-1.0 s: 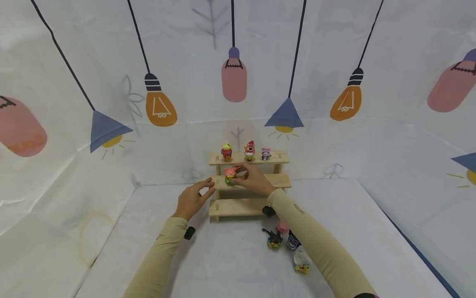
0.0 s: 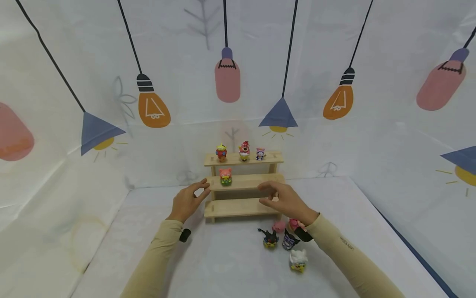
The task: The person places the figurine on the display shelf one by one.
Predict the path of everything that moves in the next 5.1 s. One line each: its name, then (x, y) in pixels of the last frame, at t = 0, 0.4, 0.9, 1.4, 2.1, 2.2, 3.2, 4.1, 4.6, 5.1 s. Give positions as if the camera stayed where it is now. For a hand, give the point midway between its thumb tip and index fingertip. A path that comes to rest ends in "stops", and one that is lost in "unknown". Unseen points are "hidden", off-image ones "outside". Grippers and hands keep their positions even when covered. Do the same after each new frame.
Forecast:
yellow figurine with white hat: (298, 261) (298, 261) (298, 261) (298, 261) (299, 260) (299, 260) (299, 260) (292, 259) (283, 244) (266, 224)
right hand: (260, 197) (271, 208) (287, 223) (299, 242) (303, 259) (303, 261) (302, 263) (296, 261) (287, 250) (269, 226)

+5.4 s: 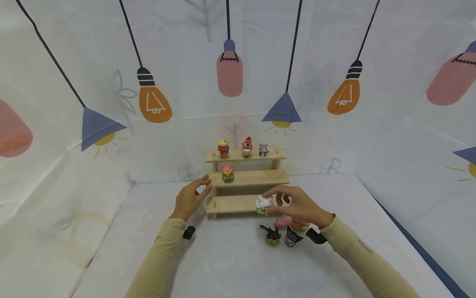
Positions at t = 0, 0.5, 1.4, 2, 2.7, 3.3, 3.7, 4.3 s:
yellow figurine with white hat: (264, 206) (256, 184) (248, 171) stops
right hand: (267, 208) (258, 184) (249, 168) (247, 169) (249, 168) (269, 192) (286, 204) (302, 231)

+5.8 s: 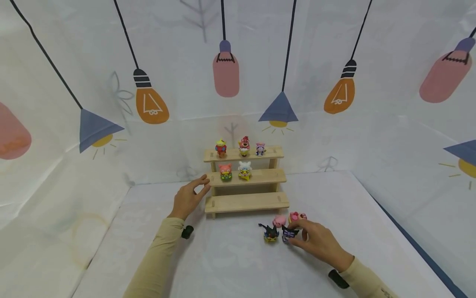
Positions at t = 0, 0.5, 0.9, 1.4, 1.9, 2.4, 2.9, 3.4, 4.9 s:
black and purple Kuromi figurine: (289, 234) (289, 235) (292, 227) (291, 212) (282, 198) (275, 186) (268, 171) stops
right hand: (291, 239) (291, 238) (295, 231) (293, 215) (284, 200) (276, 187) (270, 171) (267, 167) (281, 168)

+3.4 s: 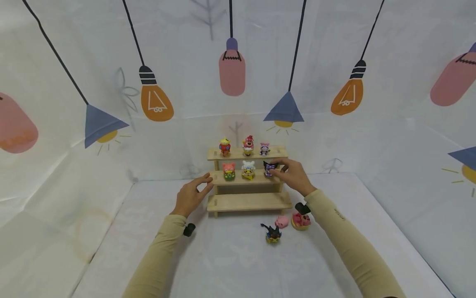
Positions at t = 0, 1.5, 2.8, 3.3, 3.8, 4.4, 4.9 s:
yellow figurine with black dragon hat: (273, 234) (273, 234) (273, 235) (273, 234) (273, 234) (272, 235) (260, 232)
left hand: (212, 184) (212, 189) (212, 211) stops
right hand: (271, 168) (286, 169) (278, 239) (276, 240) (274, 241) (274, 242) (261, 239)

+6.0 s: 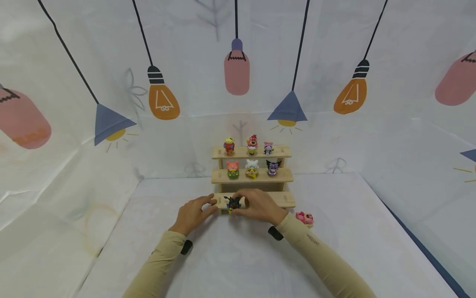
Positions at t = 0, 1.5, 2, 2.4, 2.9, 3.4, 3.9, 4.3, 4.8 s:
right hand: (233, 209) (231, 199) (240, 199) (255, 203) (290, 207) (309, 216) (308, 224) (305, 223) (303, 223)

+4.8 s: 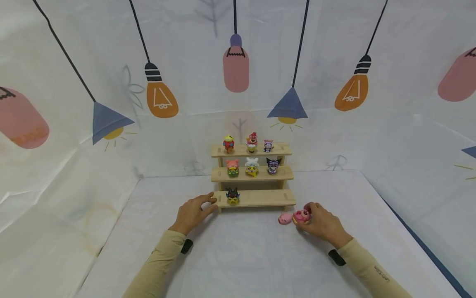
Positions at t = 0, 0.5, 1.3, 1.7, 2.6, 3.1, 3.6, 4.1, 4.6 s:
pink bear figurine on tan base: (301, 218) (302, 217) (304, 213) (303, 209) (298, 204) (278, 202) (258, 198) (252, 195) (251, 196)
right hand: (304, 221) (303, 221) (305, 216) (304, 212) (298, 208) (277, 205) (258, 200) (251, 197) (250, 197)

